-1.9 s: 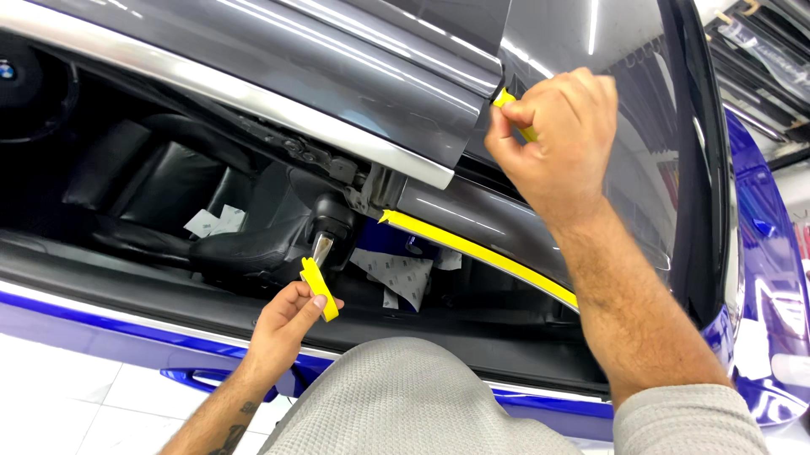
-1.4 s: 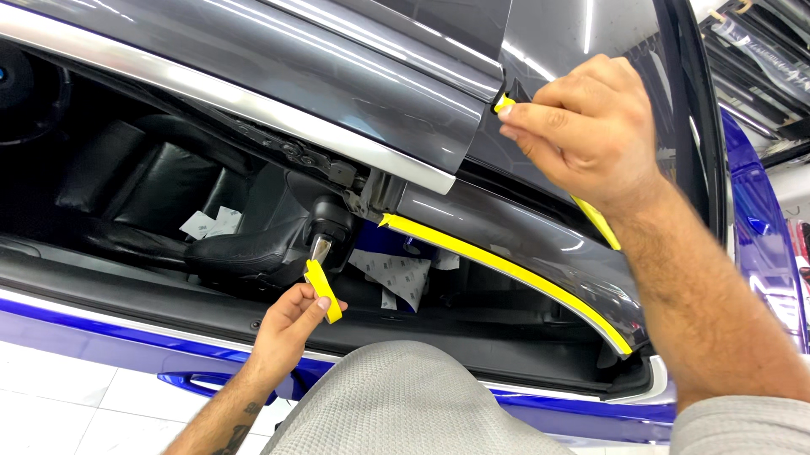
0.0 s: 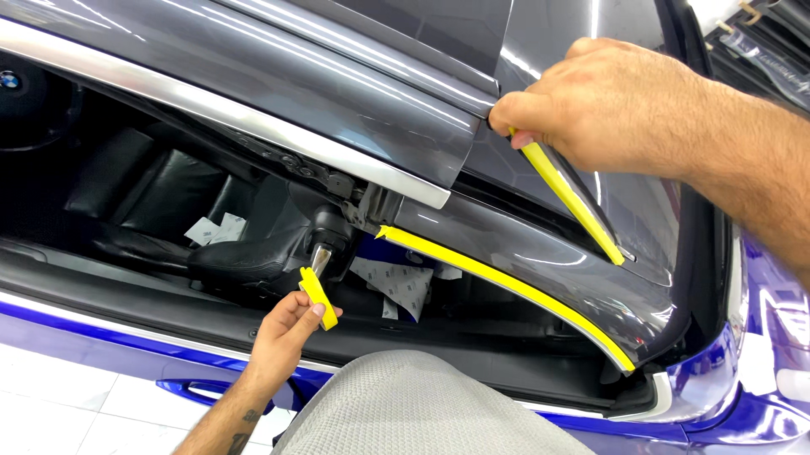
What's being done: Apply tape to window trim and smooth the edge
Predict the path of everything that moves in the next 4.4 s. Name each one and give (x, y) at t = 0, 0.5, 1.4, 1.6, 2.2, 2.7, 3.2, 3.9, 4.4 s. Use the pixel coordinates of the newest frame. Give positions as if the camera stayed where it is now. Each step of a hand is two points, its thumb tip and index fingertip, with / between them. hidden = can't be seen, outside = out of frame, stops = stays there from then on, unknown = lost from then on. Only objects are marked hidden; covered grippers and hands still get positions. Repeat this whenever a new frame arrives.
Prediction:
yellow tape roll: (318, 298) (322, 292) (317, 297) (311, 297) (450, 338) (526, 389) (563, 402) (546, 390) (552, 387)
left hand: (322, 308)/(326, 310) (325, 301)/(330, 306) (320, 306)/(323, 311) (314, 306)/(317, 308) (451, 381)/(450, 373) (548, 173)/(556, 178) (581, 174)/(546, 199) (541, 213)/(541, 195) (496, 146)/(474, 111)
right hand: (527, 134)/(519, 129) (491, 133)/(516, 121) (493, 119)/(512, 132) (499, 118)/(517, 128) (445, 376)/(445, 366) (529, 411)/(514, 389) (565, 421)/(552, 397) (547, 408)/(534, 383) (557, 408)/(542, 382)

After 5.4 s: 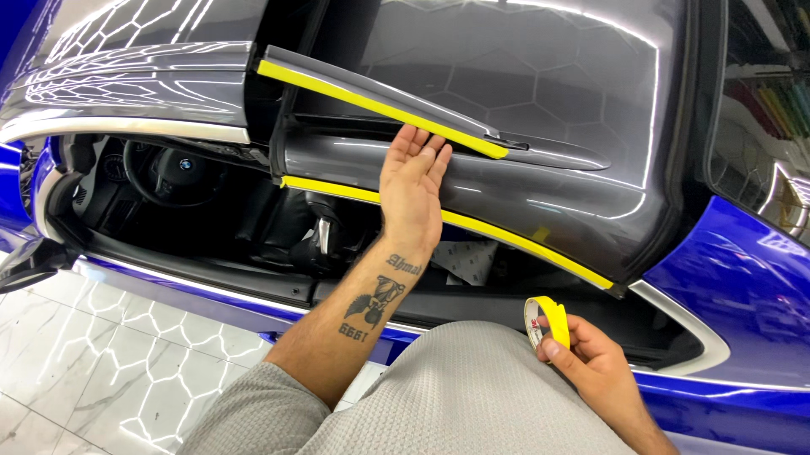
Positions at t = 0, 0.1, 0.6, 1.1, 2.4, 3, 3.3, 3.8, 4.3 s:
yellow tape roll: (547, 326) (556, 328) (591, 332) (591, 327) (618, 255) (625, 141) stops
left hand: (426, 152)/(412, 125) (434, 154)/(418, 128) (466, 154)/(456, 152) (483, 140)/(470, 157) (489, 155)/(483, 142) (486, 163)/(484, 147) (486, 164)/(483, 149) (488, 162)/(483, 150) (496, 165)/(486, 149)
right hand: (548, 347)/(539, 324) (556, 350)/(548, 326) (586, 353)/(574, 331) (580, 349)/(570, 327) (586, 289)/(601, 280) (498, 189)/(508, 157) (478, 198)/(508, 161) (502, 197)/(501, 156) (510, 192)/(500, 158)

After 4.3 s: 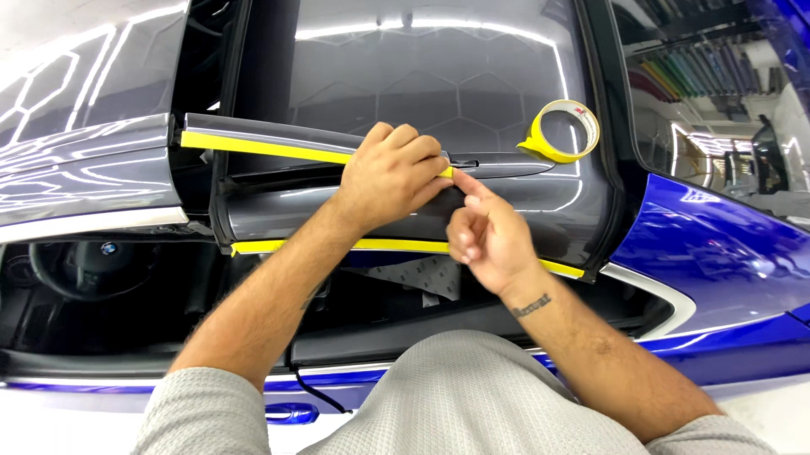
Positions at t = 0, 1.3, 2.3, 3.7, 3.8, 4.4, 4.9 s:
yellow tape roll: (563, 131) (545, 150) (439, 300) (394, 119) (396, 113) (393, 124) (394, 127)
strip of yellow tape: hidden hidden (390, 285) (284, 131) (285, 123) (283, 131) (286, 132)
left hand: (453, 180)/(439, 166) (440, 260)/(451, 247) (350, 278)/(344, 281) (177, 113)/(170, 137) (175, 108)/(166, 129) (177, 112)/(164, 132) (181, 118)/(167, 126)
right hand: (472, 202)/(453, 172) (541, 188)/(544, 186) (438, 309)/(442, 273) (383, 131)/(379, 133) (386, 124)/(380, 127) (383, 134)/(380, 138) (382, 135)/(379, 142)

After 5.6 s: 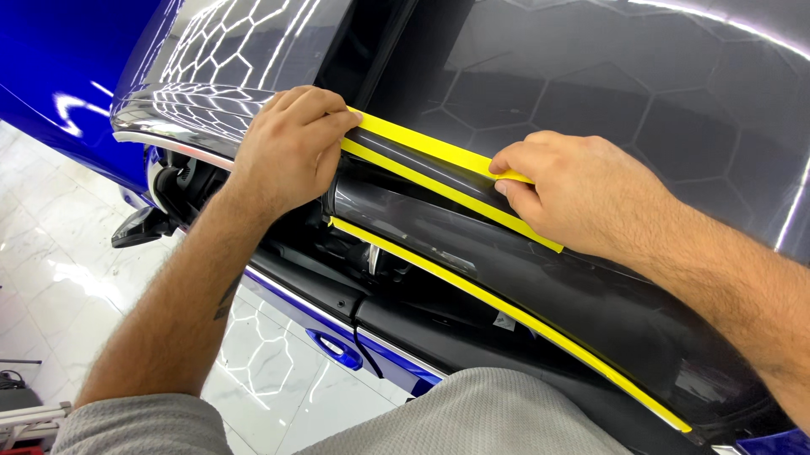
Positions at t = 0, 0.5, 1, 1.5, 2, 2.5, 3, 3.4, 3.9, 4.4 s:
yellow tape roll: (516, 178) (568, 186) (651, 237) (665, 225) (679, 212) hidden hidden hidden hidden hidden
strip of yellow tape: (423, 144) (434, 141) (455, 154) (495, 135) (467, 142) (436, 142) (428, 143) (444, 151) (437, 151) (437, 151)
left hand: (339, 133)/(359, 121) (339, 136)/(357, 123) (334, 134)/(351, 121) (310, 97)/(312, 101) (305, 81)/(298, 103) (301, 68)/(296, 89) (303, 71)/(297, 92) (315, 77)/(307, 91) stops
right hand: (507, 179)/(501, 175) (546, 177)/(552, 175) (641, 219)/(622, 200) unknown

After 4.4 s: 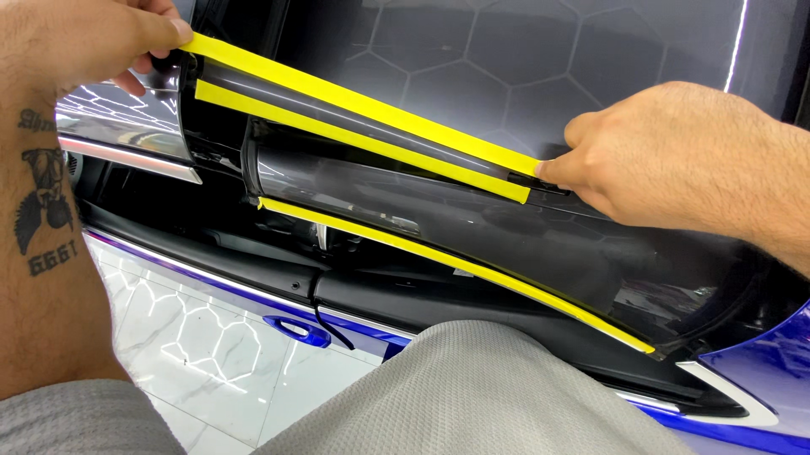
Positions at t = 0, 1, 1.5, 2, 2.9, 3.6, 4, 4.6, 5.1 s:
yellow tape roll: hidden hidden hidden hidden hidden hidden hidden (719, 136) (677, 140)
strip of yellow tape: (363, 104) (364, 103) (368, 105) (379, 102) (353, 95) (342, 94) (345, 82) (348, 76) (259, 64)
left hand: (187, 29)/(182, 48) (183, 23)/(183, 55) (170, 25)/(175, 55) (231, 37)/(182, 65) (437, 158)/(438, 129) (540, 148)/(524, 151) (550, 131)/(528, 146) (543, 134)/(544, 142) (515, 168)/(509, 149)
right hand: (590, 178)/(573, 178) (592, 175)/(587, 181) (595, 179)/(575, 181) (591, 175)/(581, 180) (590, 175)/(574, 185) (584, 153)/(588, 177) (591, 150)/(583, 177) (629, 164)/(646, 126) (656, 156)/(717, 88)

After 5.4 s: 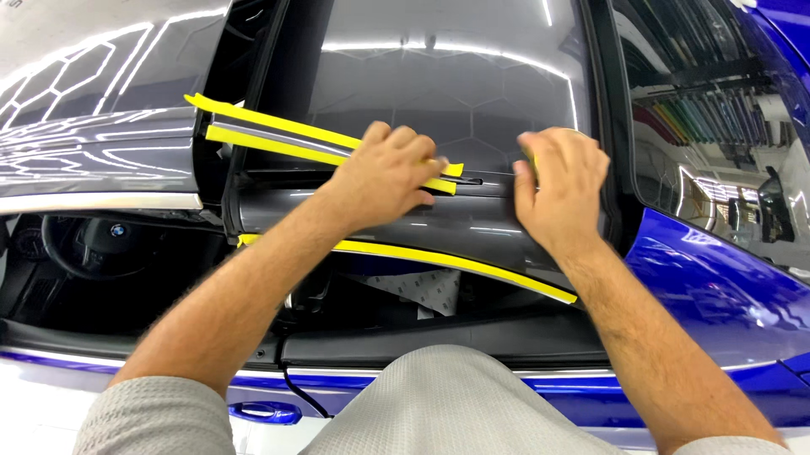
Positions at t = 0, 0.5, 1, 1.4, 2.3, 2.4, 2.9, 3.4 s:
yellow tape roll: (532, 159) (562, 159) stops
left hand: (432, 196)/(434, 167) (370, 176)/(352, 143) (336, 170)/(309, 130) (285, 166)/(255, 110) (207, 189)/(187, 169) (205, 168)/(192, 144) (206, 148)/(175, 108) (285, 200)/(280, 201)
right hand: (513, 161)/(519, 136) (407, 154)/(408, 155) (352, 145)/(351, 148) (292, 147)/(302, 137) (238, 138)/(236, 113) (237, 140)/(232, 115) (236, 146)/(218, 115) (242, 95)/(245, 120)

